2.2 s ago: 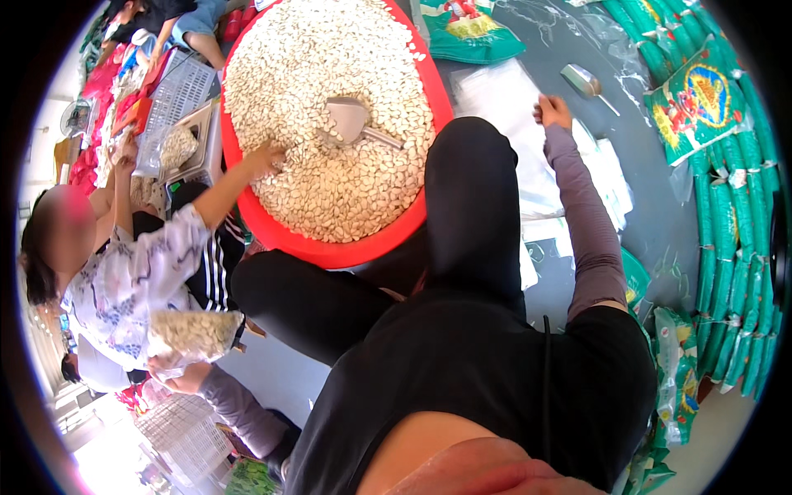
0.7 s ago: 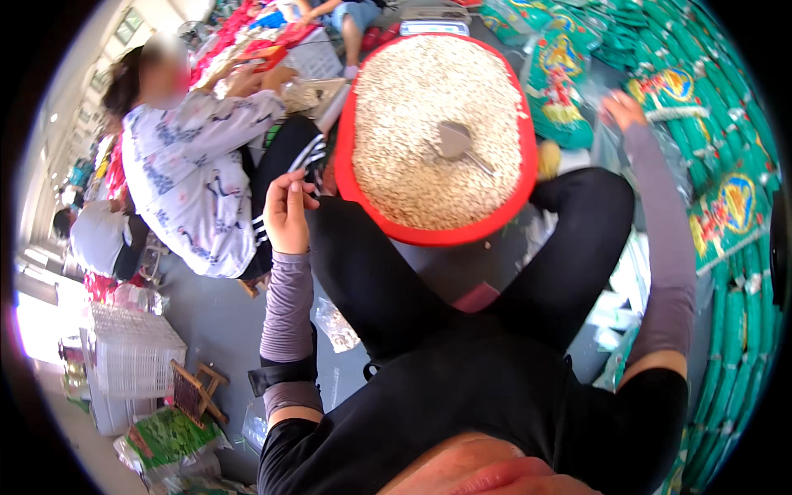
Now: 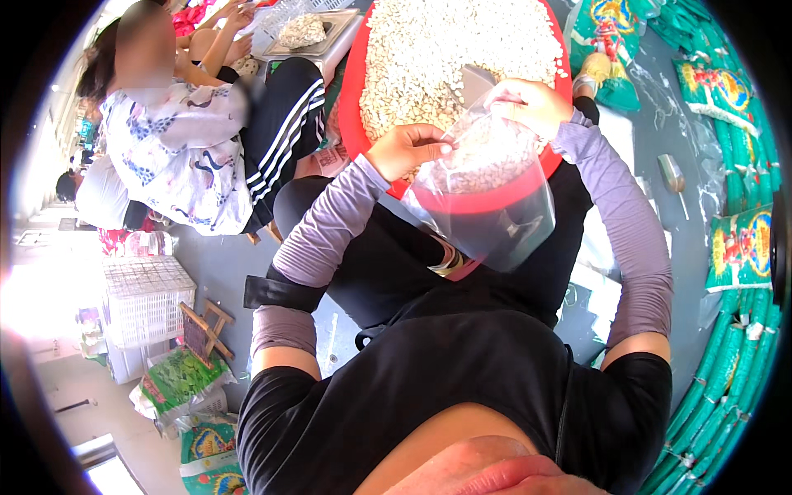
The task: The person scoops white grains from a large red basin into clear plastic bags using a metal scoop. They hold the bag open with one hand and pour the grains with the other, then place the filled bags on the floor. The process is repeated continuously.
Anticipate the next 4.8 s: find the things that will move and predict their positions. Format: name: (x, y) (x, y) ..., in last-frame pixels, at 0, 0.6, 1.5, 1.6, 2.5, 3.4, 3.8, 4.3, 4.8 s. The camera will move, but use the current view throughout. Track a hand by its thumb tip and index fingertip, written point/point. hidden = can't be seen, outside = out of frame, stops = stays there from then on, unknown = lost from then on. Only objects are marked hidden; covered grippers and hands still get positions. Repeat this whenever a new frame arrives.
metal scoop: (478, 85) (478, 85) (478, 85) (478, 85) (525, 133) (472, 104) (485, 84) (486, 108) (474, 126)
clear plastic bag: (485, 192) (438, 158) (428, 144) (429, 152) (414, 165) (425, 152) (407, 136) (452, 141) (464, 138)
left hand: (450, 153)/(453, 148) (406, 105)/(411, 115) (410, 134)/(399, 129) (403, 131)/(391, 138) (386, 126)/(393, 121) (392, 130)/(399, 115) (387, 113)/(385, 102) (432, 106)/(436, 93) (458, 109)/(463, 100)
right hand: (497, 108)/(490, 107) (466, 122)/(461, 125) (448, 121)/(452, 117) (465, 121)/(469, 122) (549, 128)/(575, 138) (499, 116)/(507, 137) (526, 95)/(535, 120) (522, 113)/(534, 136) (500, 122)/(521, 136)

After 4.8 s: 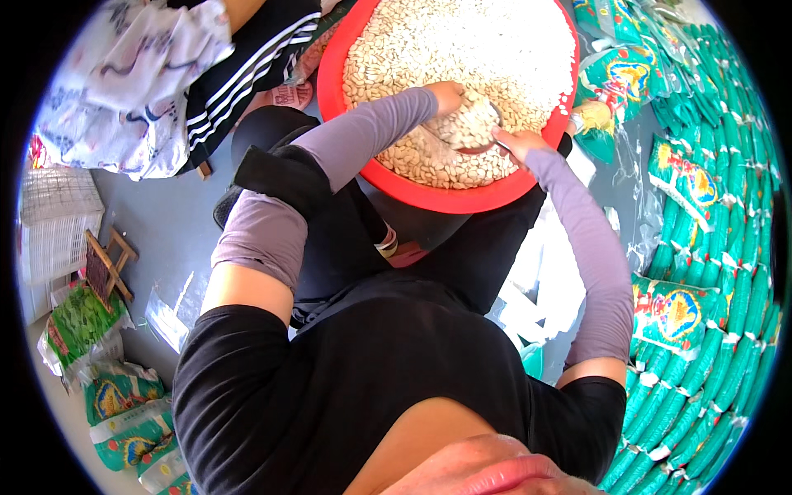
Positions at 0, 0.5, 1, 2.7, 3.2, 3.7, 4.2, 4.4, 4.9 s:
metal scoop: (468, 126) (503, 96) (460, 97) (471, 103) stops
clear plastic bag: (445, 130) (434, 106) (441, 100) (220, 62) hidden hidden hidden hidden hidden
clear plastic bag: hidden hidden hidden hidden hidden (548, 237) (465, 191) (462, 187) (475, 169)
left hand: (454, 100)/(460, 93) (410, 102)/(412, 75) (413, 105)/(421, 71) (124, 74)/(135, 24) (223, 206)/(226, 204) (204, 141)/(201, 123) (432, 188)/(433, 178) (419, 129)/(409, 144) (452, 90)/(446, 96)
right hand: (493, 133)/(506, 152) (532, 114)/(549, 128) (464, 107)/(469, 116) (550, 228)/(553, 228) (493, 234)/(497, 236) (562, 217)/(558, 219) (521, 168)/(514, 158) (514, 178)/(506, 170) (546, 130)/(537, 136)

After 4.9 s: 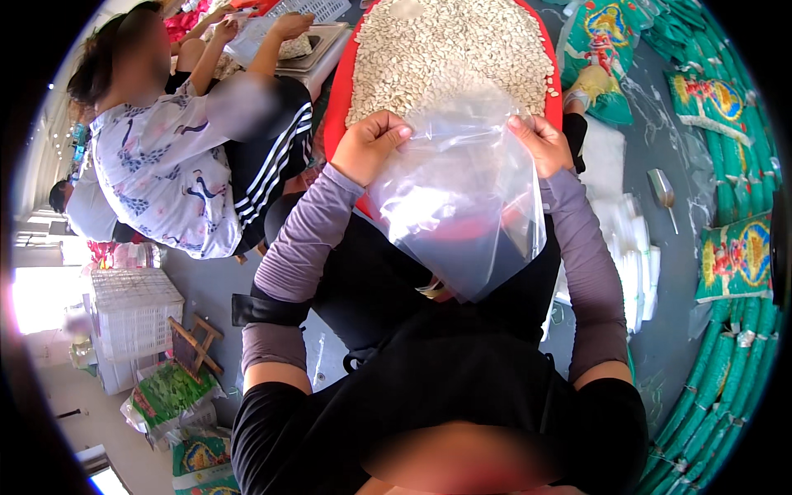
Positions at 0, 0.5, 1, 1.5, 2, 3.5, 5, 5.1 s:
metal scoop: (463, 129) (463, 129) (463, 129) (463, 129) (479, 138) (485, 113) (474, 156) (459, 142)
clear plastic bag: (460, 192) (443, 139) (444, 148) (405, 151) (403, 162) (368, 108) (445, 173) (436, 173)
left hand: (407, 132)/(408, 139) (420, 148)/(415, 140) (397, 141)/(395, 147) (371, 134)/(355, 141) (372, 147)/(378, 135) (350, 108)/(342, 89) (458, 164)/(466, 128) (440, 156)/(440, 125)
right hand: (512, 125)/(511, 134) (461, 138)/(457, 144) (501, 116)/(494, 124) (483, 148)/(499, 148) (480, 167)/(485, 176) (505, 143)/(513, 158) (487, 174)/(501, 170) (482, 166)/(492, 151)

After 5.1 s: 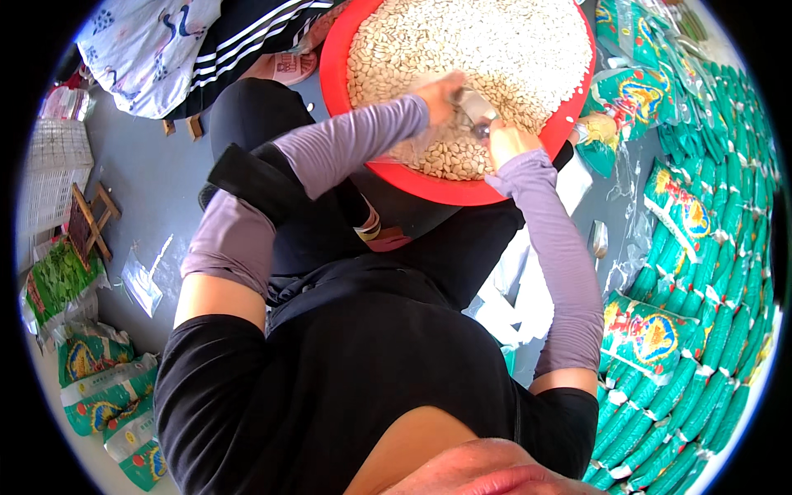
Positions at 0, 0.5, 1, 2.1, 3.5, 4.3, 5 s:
metal scoop: (474, 108) (504, 134) (488, 85) (501, 94) (492, 106) stops
clear plastic bag: (431, 121) (427, 117) (427, 107) (406, 105) hidden hidden (335, 136)
clear plastic bag: hidden hidden hidden hidden (278, 69) (398, 120) (426, 61)
left hand: (446, 109)/(462, 81) (404, 103)/(432, 68) (406, 99)/(426, 63) (423, 79)/(428, 49) (247, 85)/(264, 61) (424, 78)/(451, 69) (413, 96)/(393, 80)
right hand: (487, 142)/(502, 134) (518, 148)/(517, 163) (494, 112)/(480, 129) (511, 134)/(515, 140) (461, 157)/(459, 154) (441, 109)/(440, 95) (485, 143)/(495, 144)

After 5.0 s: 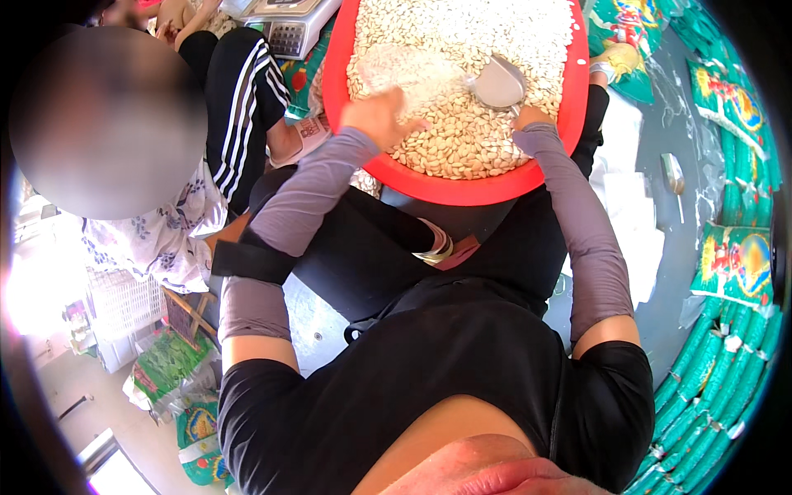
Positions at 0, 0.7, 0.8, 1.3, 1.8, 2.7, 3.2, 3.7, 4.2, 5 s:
metal scoop: (497, 84) (473, 119) (468, 110) (486, 69) (505, 82) (468, 86) (473, 87) (508, 72) (455, 104) (491, 97)
clear plastic bag: (408, 78) (450, 149) (441, 151) (395, 104) (439, 147) (414, 113) (427, 110) (429, 104) (441, 106) (362, 93)
left hand: (415, 116)/(390, 109) (432, 154)/(415, 151) (430, 150)/(414, 148) (358, 65)/(353, 63) (434, 111)/(430, 107) (395, 75)/(394, 76) (407, 79)/(404, 82) (411, 73)/(407, 78) (419, 68)/(417, 69) (309, 54)/(315, 54)
right hand: (514, 122)/(525, 119) (483, 114)/(502, 130) (472, 113)/(489, 128) (512, 91)/(518, 114) (541, 102)/(545, 128) (521, 103)/(529, 94) (490, 104)/(499, 115) (548, 101)/(545, 111) (499, 111)/(508, 127) (537, 111)/(544, 102)

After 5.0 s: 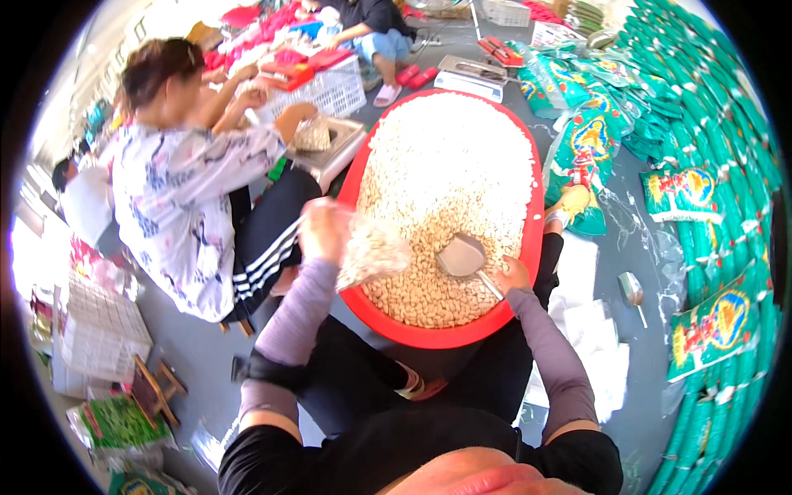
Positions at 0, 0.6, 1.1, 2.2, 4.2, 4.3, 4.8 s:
clear plastic bag: (369, 250) (223, 335) hidden hidden hidden hidden hidden
clear plastic bag: hidden hidden hidden (435, 308) (429, 317) (417, 292) (399, 287)
left hand: (336, 209)/(340, 210) (156, 284)/(168, 286) (249, 369)/(248, 364) (448, 284)/(438, 277) (443, 292)/(430, 292) (407, 253)/(392, 266) (400, 261)/(378, 272)
right hand: (505, 270)/(511, 261) (516, 362)/(528, 357) (548, 326)/(546, 324) (465, 282)/(465, 274) (461, 282)/(458, 291) (476, 281)/(474, 290) (477, 277)/(484, 281)

